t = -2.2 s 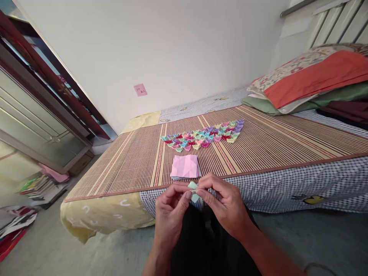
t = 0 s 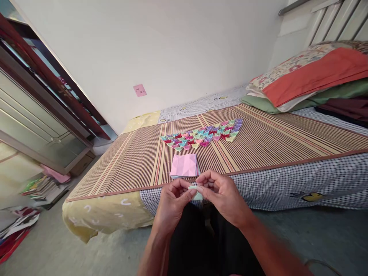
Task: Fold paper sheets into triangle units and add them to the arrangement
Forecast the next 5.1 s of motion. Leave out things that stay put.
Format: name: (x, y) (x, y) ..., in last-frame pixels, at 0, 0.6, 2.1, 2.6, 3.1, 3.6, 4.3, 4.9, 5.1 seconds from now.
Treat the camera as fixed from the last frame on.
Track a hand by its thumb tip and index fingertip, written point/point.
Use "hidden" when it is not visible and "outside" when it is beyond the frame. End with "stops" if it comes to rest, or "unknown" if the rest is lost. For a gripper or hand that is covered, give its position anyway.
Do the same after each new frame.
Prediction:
light green folded paper unit: (196, 192) (197, 183) (190, 186) (192, 182) (189, 182) (190, 185) (192, 186) (195, 192) (196, 193)
left hand: (199, 189)/(194, 191) (197, 184)/(197, 186) (189, 191)/(189, 185) (192, 187)/(188, 188) (187, 182)/(180, 180) (189, 186)/(190, 193) (188, 185)/(191, 193) (196, 191)/(194, 189) (197, 189)/(195, 192)
right hand: (196, 185)/(197, 184) (202, 183)/(203, 189) (198, 188)/(191, 193) (198, 186)/(199, 194) (191, 182)/(192, 189) (194, 184)/(196, 197) (196, 185)/(198, 197) (201, 186)/(197, 192) (203, 186)/(198, 191)

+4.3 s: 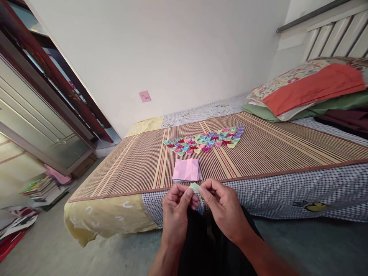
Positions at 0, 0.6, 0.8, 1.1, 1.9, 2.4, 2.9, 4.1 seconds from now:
light green folded paper unit: (195, 188) (199, 193) (199, 195) (200, 198) (201, 195) (200, 189) (200, 190) (193, 189)
left hand: (192, 187)/(194, 195) (199, 192)/(197, 191) (201, 190)/(199, 194) (201, 191)/(200, 198) (201, 190)/(200, 194) (200, 192)/(202, 190) (199, 189)/(204, 188) (196, 189)/(197, 183)
right hand: (199, 187)/(201, 199) (204, 188)/(200, 193) (206, 188)/(201, 193) (203, 188)/(200, 194) (207, 185)/(205, 193) (211, 182)/(208, 190) (210, 184)/(205, 188) (203, 186)/(197, 188)

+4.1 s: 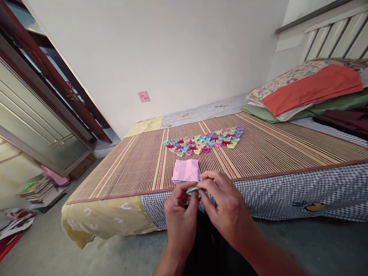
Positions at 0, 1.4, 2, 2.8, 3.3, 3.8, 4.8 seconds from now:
light green folded paper unit: (193, 190) (198, 192) (195, 191) (197, 197) stops
left hand: (196, 191)/(197, 184) (193, 191)/(194, 190) (191, 191)/(197, 192) (188, 181)/(204, 183) (189, 183)/(202, 183) (197, 189)/(196, 181) (186, 184)/(198, 183)
right hand: (204, 187)/(197, 190) (204, 190)/(199, 196) (199, 196)/(194, 201) (202, 193)/(196, 197) (201, 194)/(195, 194) (203, 195)/(199, 193) (223, 200)/(221, 203)

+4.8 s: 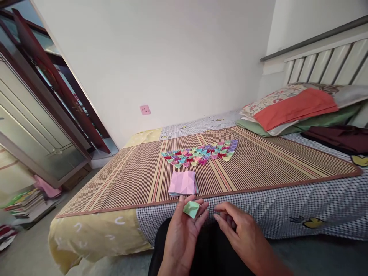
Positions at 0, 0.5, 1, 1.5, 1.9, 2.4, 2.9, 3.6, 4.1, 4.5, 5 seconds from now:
light green folded paper unit: (191, 209) (187, 196) (202, 174) (213, 162) stops
left hand: (182, 196)/(194, 196) (176, 185)/(190, 185) (196, 167)/(204, 168) (199, 168)/(206, 171) (215, 173)/(217, 179) (213, 173)/(216, 179) (213, 173)/(216, 180) (212, 173)/(216, 181) (212, 174)/(216, 180) (212, 173)/(216, 180) (204, 167)/(208, 171)
right hand: (218, 213)/(216, 216) (222, 194)/(220, 197) (213, 176)/(205, 173) (220, 162)/(217, 165) (214, 162)/(215, 159) (215, 157)/(216, 159) (212, 161)/(212, 157) (212, 161)/(213, 157) unknown

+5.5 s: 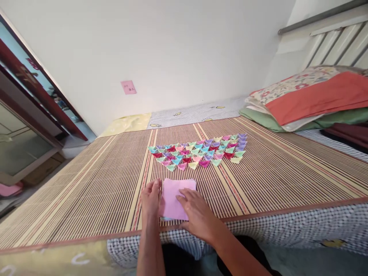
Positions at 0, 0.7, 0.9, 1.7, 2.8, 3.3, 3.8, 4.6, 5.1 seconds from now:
pink paper sheet: (178, 199) (177, 188) (178, 174) (181, 165) (166, 162) (172, 161) (177, 162) (178, 167) (178, 170)
left hand: (159, 179)/(161, 182) (156, 178)/(160, 179) (160, 174)/(163, 170) (171, 167)/(169, 175) (153, 163)/(145, 162) (175, 163)/(173, 167) (175, 163)/(172, 166) (181, 164)/(181, 166) (181, 168)/(178, 176)
right hand: (178, 225)/(174, 197) (184, 193)/(181, 200) (187, 172)/(179, 177) (192, 161)/(189, 161) (181, 163)/(182, 159) (181, 163)/(182, 161) (186, 160)/(184, 161) (185, 164)/(187, 168) (198, 157)/(198, 160)

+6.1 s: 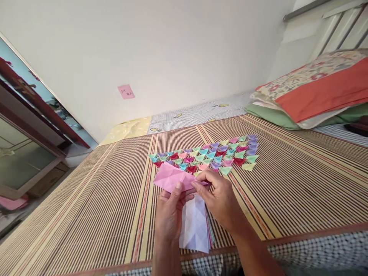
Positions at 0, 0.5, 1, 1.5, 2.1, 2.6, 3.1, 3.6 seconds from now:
pink paper sheet: (177, 179) (176, 180) (173, 180) (185, 181) (190, 180) (203, 202) (178, 183) (183, 183)
left hand: (184, 182)/(185, 180) (185, 181)/(185, 179) (182, 182)/(178, 183) (190, 185)/(189, 190) (182, 183)/(184, 191) (193, 185)/(200, 191) (177, 181)/(176, 180) (184, 182)/(186, 182)
right hand: (195, 181)/(197, 189) (193, 181)/(195, 181) (196, 178)/(195, 177) (191, 187)/(190, 184) (197, 182)/(203, 189) (202, 185)/(200, 191) (202, 174)/(198, 171) (198, 180)/(207, 190)

